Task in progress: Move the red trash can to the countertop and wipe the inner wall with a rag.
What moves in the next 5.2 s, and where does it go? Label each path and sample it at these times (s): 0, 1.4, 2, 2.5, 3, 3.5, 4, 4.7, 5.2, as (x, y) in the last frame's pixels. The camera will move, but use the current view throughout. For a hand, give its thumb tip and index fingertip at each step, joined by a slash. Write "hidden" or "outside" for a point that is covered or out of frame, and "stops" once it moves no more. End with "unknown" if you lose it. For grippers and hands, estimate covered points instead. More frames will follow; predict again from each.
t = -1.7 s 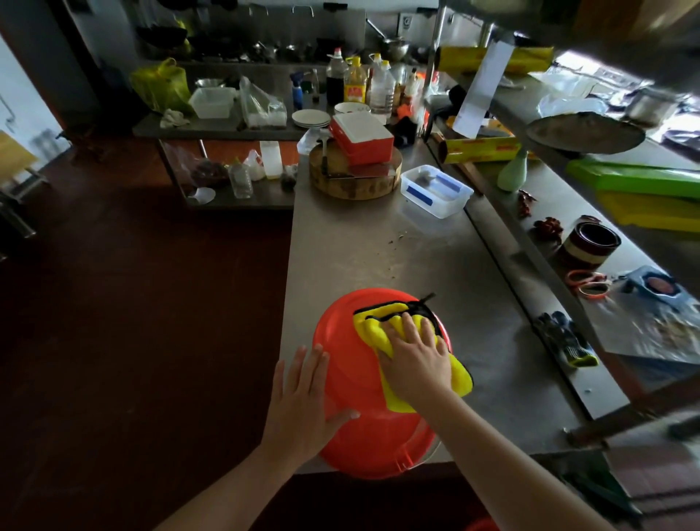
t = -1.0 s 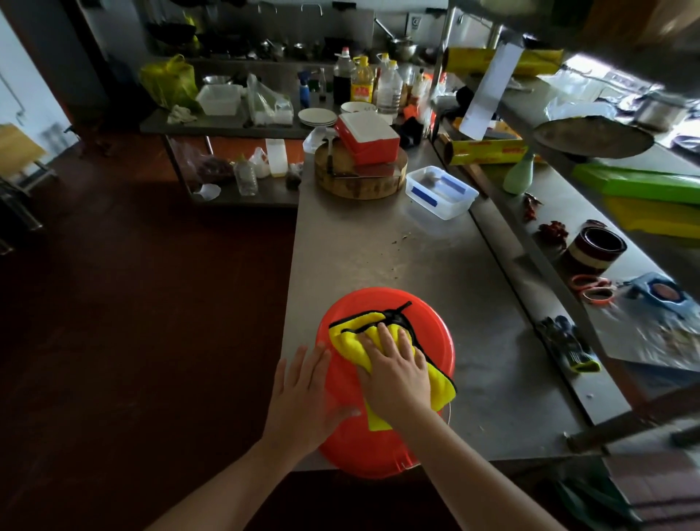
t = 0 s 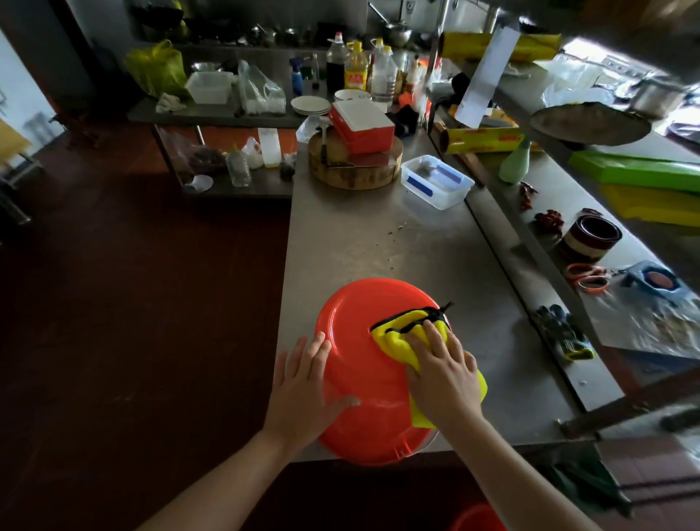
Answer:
yellow rag with black trim: (427, 359) (378, 329) (398, 382) (392, 319) (406, 374) (401, 322) (423, 377) (420, 324) (429, 361)
right hand: (402, 366)/(407, 332) (354, 320)/(345, 297) (362, 386)/(359, 353) (370, 307)/(361, 288) (376, 373)/(369, 345) (383, 305)/(373, 292) (400, 368)/(388, 345) (404, 311)/(395, 297) (414, 357)/(403, 331)

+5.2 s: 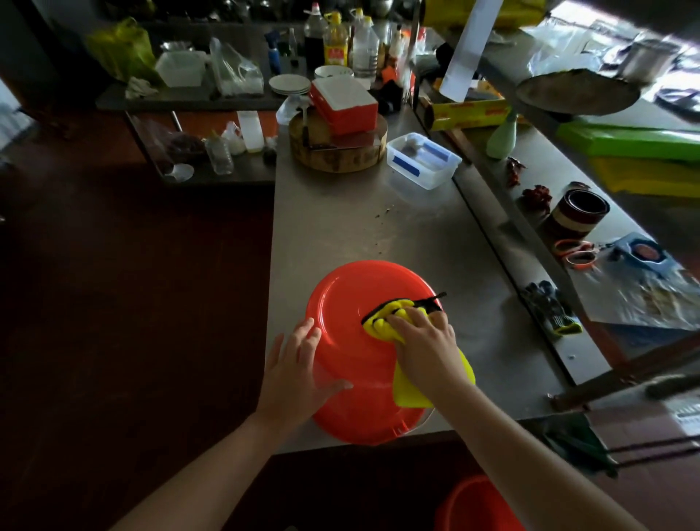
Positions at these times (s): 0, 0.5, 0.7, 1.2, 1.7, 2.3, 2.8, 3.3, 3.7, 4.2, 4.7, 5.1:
red plastic bucket: (372, 351) (374, 351) (374, 351) (377, 350) (374, 355) (374, 353) (372, 348) (366, 344) (366, 344) (371, 336) (383, 340) (381, 342)
yellow rag with black trim: (417, 348) (428, 336) (425, 361) (382, 352) (402, 297) (427, 365) (384, 374) (358, 336) (343, 294) (395, 279) (435, 302) (433, 340)
left hand: (353, 380)/(313, 332) (355, 381)/(317, 330) (354, 380)/(317, 332) (348, 379)/(316, 327) (348, 378)/(317, 330) (350, 379)/(317, 328) (330, 383)/(307, 325) (325, 385)/(301, 329) (324, 381)/(301, 328) (333, 361)/(312, 314) (345, 358)/(331, 316) (346, 358)/(329, 318)
right hand: (401, 345)/(389, 320) (409, 330)/(407, 311) (405, 364)/(403, 340) (342, 340)/(338, 328) (384, 281)/(380, 280) (425, 365)/(413, 347) (372, 403)/(354, 369) (326, 335)/(315, 325) (320, 277)/(318, 273) (381, 248)/(385, 249) (422, 268)/(432, 278) (425, 314)/(428, 310)

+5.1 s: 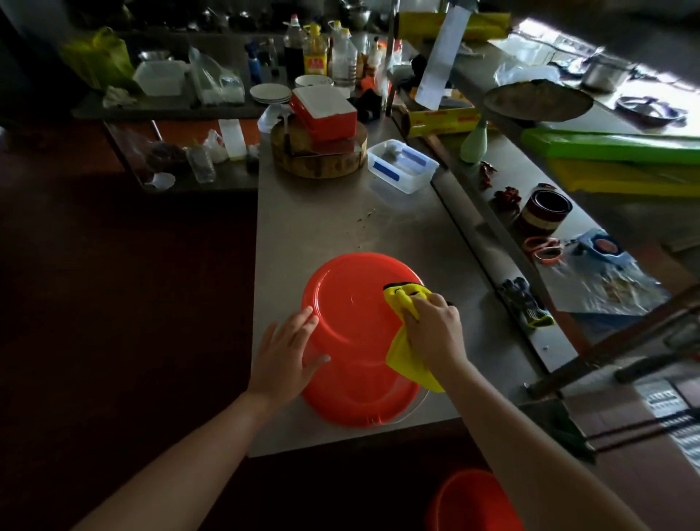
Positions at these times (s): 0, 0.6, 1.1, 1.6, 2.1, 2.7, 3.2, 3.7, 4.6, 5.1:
yellow rag with black trim: (412, 334) (387, 364) (435, 332) (503, 358) (511, 384) (512, 346) (478, 372) stops
left hand: (329, 353)/(312, 316) (325, 356)/(313, 319) (446, 385)/(438, 352) (493, 346)/(506, 329) (530, 366)/(550, 359) (476, 340)/(486, 330) (455, 398)/(466, 379) (461, 332)/(465, 307) (333, 289)/(323, 269) (332, 293)/(325, 274)
right hand: (403, 308)/(406, 305) (375, 347)/(374, 328) (441, 308)/(446, 290) (540, 339)/(580, 326) (522, 401)/(529, 366) (531, 360)/(527, 347) (509, 410)/(505, 393) (493, 341)/(487, 321) (407, 291)/(425, 279) (409, 286)/(424, 283)

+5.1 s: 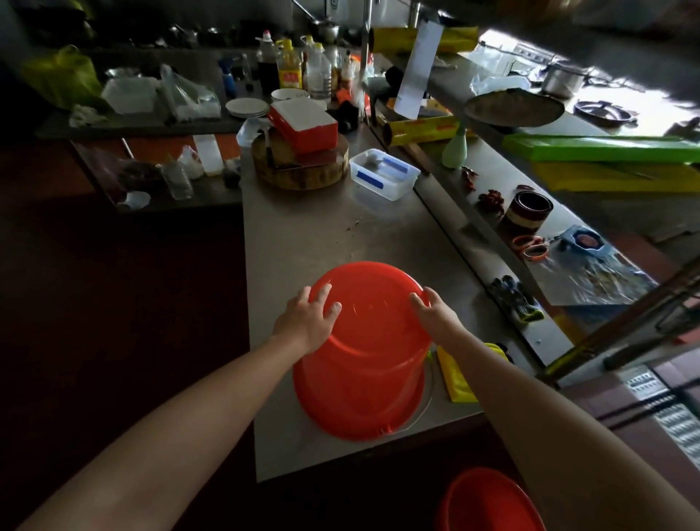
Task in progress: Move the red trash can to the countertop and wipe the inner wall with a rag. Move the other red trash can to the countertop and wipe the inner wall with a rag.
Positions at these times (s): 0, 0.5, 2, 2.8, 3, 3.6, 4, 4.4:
red plastic bucket: (363, 348) (364, 345) (344, 350) (362, 336) (388, 320) (373, 349) (378, 350) (399, 358)
left hand: (337, 303)/(327, 285) (414, 360)/(405, 331) (321, 352)/(264, 324) (326, 351)/(316, 326) (320, 313)/(303, 281) (333, 368)/(331, 337) (365, 355)/(363, 322) (389, 313)/(385, 275)
right hand: (412, 292)/(424, 287) (431, 381)/(421, 376) (416, 321)/(406, 311) (386, 299)/(379, 298) (375, 333)/(357, 312) (412, 298)/(421, 259) (451, 271)/(456, 249) (442, 259)/(435, 267)

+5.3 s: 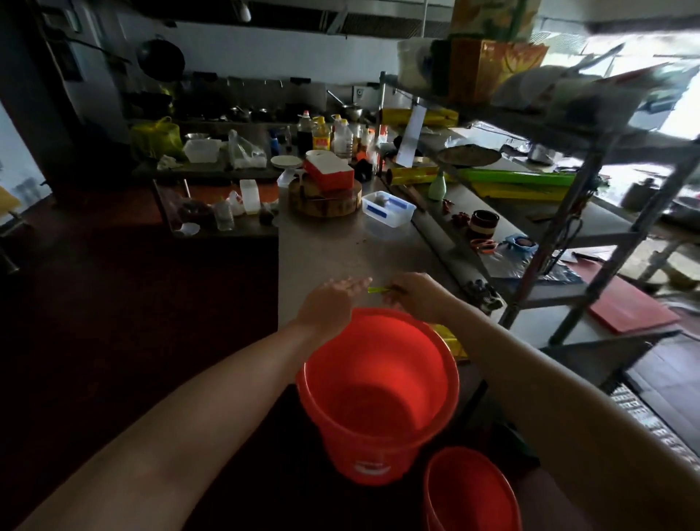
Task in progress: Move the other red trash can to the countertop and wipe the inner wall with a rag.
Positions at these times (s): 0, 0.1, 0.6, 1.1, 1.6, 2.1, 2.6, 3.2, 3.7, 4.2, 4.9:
red plastic bucket: (377, 392) (373, 423) (364, 493) (372, 479) (367, 495) (359, 483) (358, 486) (357, 475) stops
red plastic bucket: (470, 493) (470, 493) (470, 493) (470, 493) (470, 493) (470, 493) (470, 493) (470, 493) (470, 493) (470, 493) (462, 516)
left hand: (344, 296)/(368, 273) (337, 318)/(364, 299) (345, 428)/(364, 404) (358, 456)/(366, 429) (353, 479)/(358, 452) (348, 472)/(353, 451) (352, 510)/(357, 479) (368, 524)/(371, 496) (426, 485)/(421, 470) (430, 460)/(430, 473) (425, 457)/(420, 470)
right hand: (394, 295)/(391, 301) (397, 322)/(390, 327) (393, 430)/(387, 434) (402, 448)/(393, 446) (388, 474)/(376, 456) (377, 461)/(370, 450) (386, 493)/(373, 475) (403, 513)/(393, 490) (468, 495)/(470, 487) (528, 476)/(518, 487) (527, 473)/(517, 489)

